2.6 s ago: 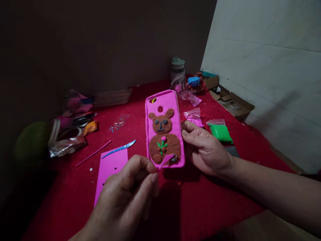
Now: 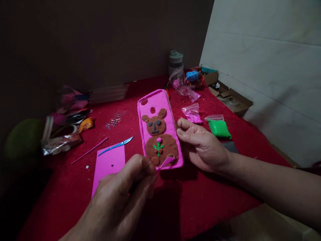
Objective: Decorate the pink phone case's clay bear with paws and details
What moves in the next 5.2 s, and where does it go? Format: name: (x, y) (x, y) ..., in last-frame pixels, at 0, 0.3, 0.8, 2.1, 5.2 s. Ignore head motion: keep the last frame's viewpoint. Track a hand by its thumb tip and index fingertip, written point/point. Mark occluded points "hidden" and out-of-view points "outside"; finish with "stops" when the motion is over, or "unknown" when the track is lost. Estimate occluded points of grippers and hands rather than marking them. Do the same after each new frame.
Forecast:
left hand: (154, 179)/(154, 184) (155, 178)/(153, 183) (154, 181)/(153, 184) (156, 186)/(151, 193) (156, 181)/(154, 193)

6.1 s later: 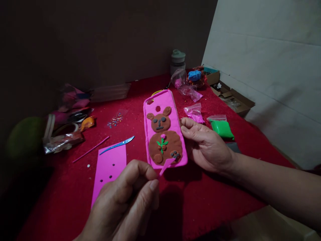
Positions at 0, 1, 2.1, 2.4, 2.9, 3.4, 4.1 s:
pink phone case with clay bear: (165, 129) (165, 130) (160, 148) (161, 147) (161, 150) stops
pink flat-tipped sculpting tool: (164, 169) (151, 162) (141, 151) (141, 148) (125, 141) (134, 153) (151, 175)
left hand: (163, 179)/(156, 193) (149, 171)/(144, 172) (142, 149)/(135, 167) (144, 148)/(138, 168) (128, 148)/(130, 150) unknown
right hand: (178, 130)/(179, 127) (178, 129)/(181, 124) (169, 145)/(173, 145) (169, 144)/(173, 149) (174, 141)/(176, 148) (172, 151)/(168, 148) (154, 160)/(156, 154)

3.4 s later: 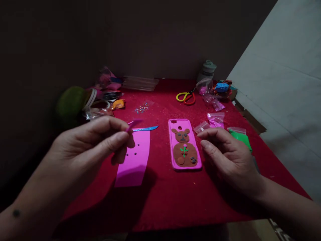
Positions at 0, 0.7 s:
pink flat-tipped sculpting tool: (173, 135) (190, 154)

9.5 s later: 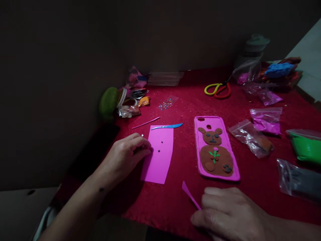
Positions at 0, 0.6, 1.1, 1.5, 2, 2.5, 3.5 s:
pink flat-tipped sculpting tool: (193, 199) (193, 201) (193, 229) (189, 227) (189, 227) (187, 227) (184, 225)
left hand: (151, 150)/(151, 151) (153, 151)/(152, 153) (207, 153)/(208, 161) (209, 158)/(211, 166) (208, 159)/(209, 165) (214, 161)/(213, 168) (213, 163)/(214, 167)
right hand: (205, 220)/(196, 227) (204, 231)/(197, 228) outside outside outside outside outside

